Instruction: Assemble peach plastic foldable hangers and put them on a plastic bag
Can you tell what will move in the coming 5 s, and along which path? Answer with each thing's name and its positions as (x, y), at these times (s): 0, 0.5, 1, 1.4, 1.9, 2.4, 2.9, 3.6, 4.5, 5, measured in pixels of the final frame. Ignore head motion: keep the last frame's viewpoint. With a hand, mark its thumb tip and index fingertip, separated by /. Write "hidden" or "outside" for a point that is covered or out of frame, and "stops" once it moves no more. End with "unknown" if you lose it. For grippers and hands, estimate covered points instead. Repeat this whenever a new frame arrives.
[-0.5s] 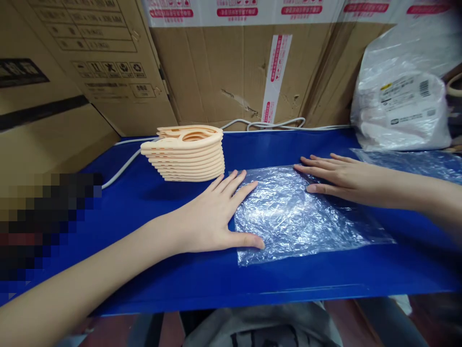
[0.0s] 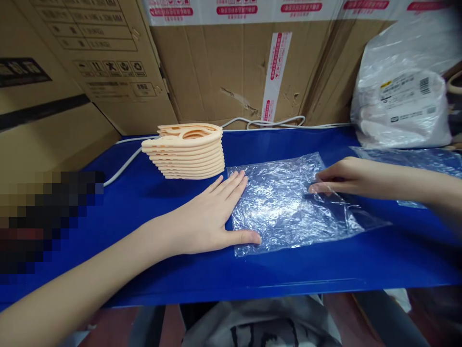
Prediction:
peach foldable hanger: (186, 135) (186, 135) (186, 135) (186, 135) (186, 135) (186, 135) (187, 135) (191, 120) (279, 182) (276, 183)
clear plastic bag: (296, 203) (294, 202) (295, 207) (294, 201) (294, 196) (287, 193) (284, 192) (282, 194) (290, 201) (290, 201)
left hand: (262, 242)/(246, 179) (259, 243)/(251, 174) (271, 267)/(272, 178) (271, 265)/(267, 179) (222, 163)/(216, 88) (157, 137)/(161, 109) (160, 148)/(178, 120) (160, 88)/(155, 56) (257, 208)/(263, 164) (258, 204)/(264, 162)
right hand: (310, 191)/(333, 197) (297, 218)/(268, 190) (290, 250)/(258, 186) (305, 224)/(274, 178) (320, 213)/(292, 169) (316, 214)/(286, 171) (310, 213)/(287, 179) (315, 167)/(312, 162) (288, 170)/(276, 160) (287, 203)/(273, 149)

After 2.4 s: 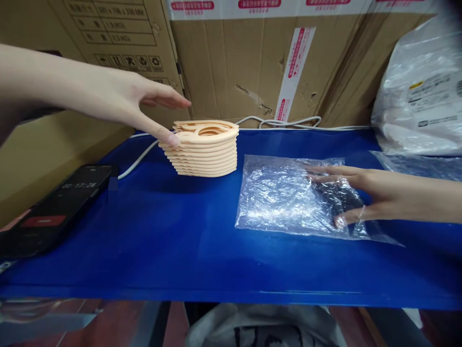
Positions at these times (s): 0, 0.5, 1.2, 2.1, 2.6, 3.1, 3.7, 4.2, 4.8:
peach foldable hanger: (204, 131) (204, 131) (214, 116) (300, 184) (298, 185) (362, 169) (321, 183) (358, 167) (369, 179)
clear plastic bag: (307, 197) (303, 196) (301, 198) (316, 205) (316, 205) (316, 205) (308, 196) (311, 199) (322, 207)
left hand: (178, 131)/(180, 104) (179, 142)/(196, 116) (190, 80)/(183, 48) (277, 210)/(286, 165) (278, 206)/(288, 163) (284, 230)/(292, 167) (288, 239)/(297, 196) (283, 239)/(302, 222) (324, 240)/(323, 207)
right hand: (338, 220)/(305, 173) (332, 219)/(305, 181) (341, 171)/(334, 165) (315, 173)/(297, 161) (314, 208)/(299, 149) (369, 184)/(341, 141) (329, 197)/(312, 151) (358, 178)/(342, 138) (375, 189)/(346, 147)

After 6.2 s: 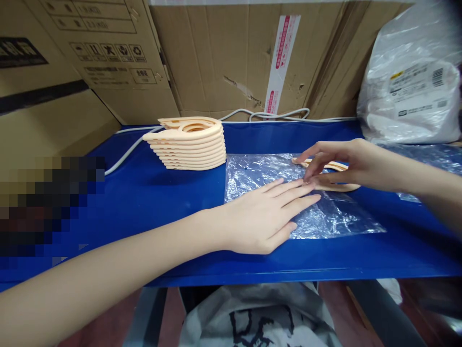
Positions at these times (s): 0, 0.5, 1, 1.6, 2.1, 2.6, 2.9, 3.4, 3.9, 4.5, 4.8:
peach foldable hanger: (328, 177) (320, 179) (284, 176) (259, 177) (258, 172) (258, 170) (258, 167) (257, 164) (260, 169) stops
left hand: (298, 225)/(319, 199) (295, 225)/(315, 196) (297, 227)/(315, 198) (298, 220)/(319, 198) (267, 204)/(278, 179) (263, 207)/(284, 178) (264, 206)/(283, 178) (262, 206)/(283, 177) (286, 212)/(292, 195) (284, 215)/(304, 193) (280, 149)/(284, 109)
right hand: (311, 180)/(298, 166) (338, 189)/(312, 158) (306, 189)/(287, 151) (291, 180)/(281, 152) (295, 182)/(282, 152) (287, 179)/(282, 153) (288, 177)/(283, 152) (288, 173)/(283, 150) (337, 137)/(339, 124) (304, 172)/(292, 150) (307, 165)/(294, 150)

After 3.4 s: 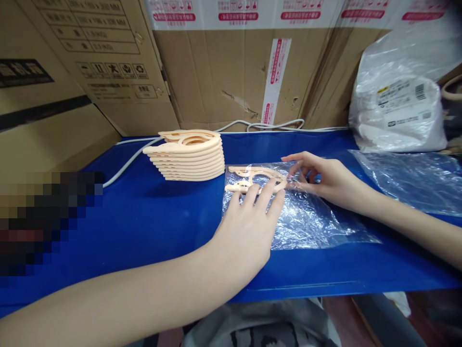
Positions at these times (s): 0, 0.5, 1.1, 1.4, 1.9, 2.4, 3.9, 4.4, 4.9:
peach foldable hanger: (186, 142) (186, 142) (186, 142) (186, 142) (187, 142) (206, 128) hidden (341, 204) (336, 212)
left hand: (262, 220)/(282, 190) (286, 226)/(291, 208) (284, 229)/(303, 206) (277, 168)/(280, 130) (184, 139)/(192, 128) (205, 135)/(210, 107) (258, 226)/(257, 181) (239, 241)/(242, 192) (240, 242)/(241, 191)
right hand: (286, 186)/(280, 163) (332, 150)/(333, 137) (301, 185)/(289, 162) (304, 179)/(291, 163) (304, 179)/(292, 164) (306, 172)/(296, 159) unknown

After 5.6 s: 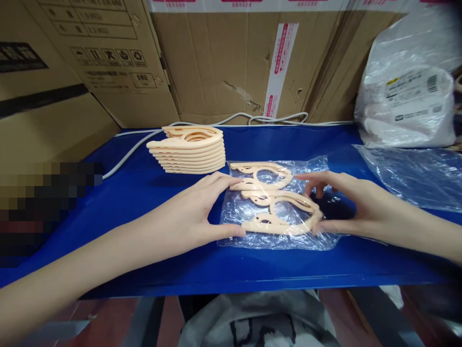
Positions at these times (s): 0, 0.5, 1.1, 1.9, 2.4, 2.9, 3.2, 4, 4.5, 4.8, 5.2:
peach foldable hanger: (280, 212) (271, 212) (263, 210) stops
peach foldable hanger: (188, 138) (188, 138) (188, 138) (188, 138) (191, 137) (199, 126) (270, 189) (276, 198) (305, 193) (323, 193) (346, 195)
left hand: (250, 231)/(246, 186) (247, 229)/(245, 188) (243, 222)/(242, 189) (220, 172)/(229, 136) (184, 148)/(183, 116) (196, 139)/(191, 102) (258, 212)/(265, 163) (261, 219)/(272, 169) (299, 221)/(292, 170) (268, 172)/(275, 155) (240, 171)/(251, 173)
right hand: (315, 226)/(295, 181) (306, 224)/(289, 179) (304, 215)/(292, 163) (327, 180)/(308, 153) (324, 188)/(314, 161) (335, 164)/(330, 143) (314, 184)/(299, 158) (311, 206)/(293, 168) (310, 225)/(300, 155) unknown

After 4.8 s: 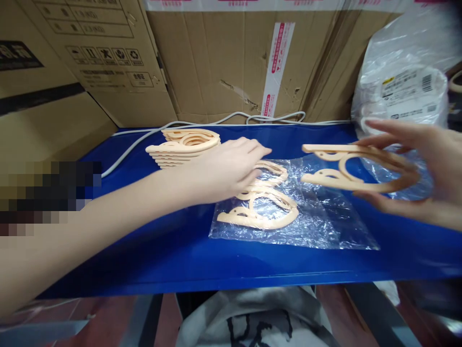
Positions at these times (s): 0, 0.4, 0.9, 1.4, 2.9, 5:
peach foldable hanger: (260, 174) (258, 179) (258, 187) (257, 188) hidden hidden
clear plastic bag: (289, 202) (288, 205) (294, 217) (294, 217) (295, 224) (288, 211)
peach foldable hanger: (313, 190) (338, 191) (340, 188) (322, 197) (264, 192) (251, 189)
peach foldable hanger: (186, 141) (186, 141) (186, 141) (186, 141) (186, 141) (251, 152)
left hand: (262, 170)/(269, 153) (236, 169)/(247, 171) (229, 175)/(244, 178) (225, 172)/(228, 177) (225, 171)/(226, 179) (230, 180)/(233, 134)

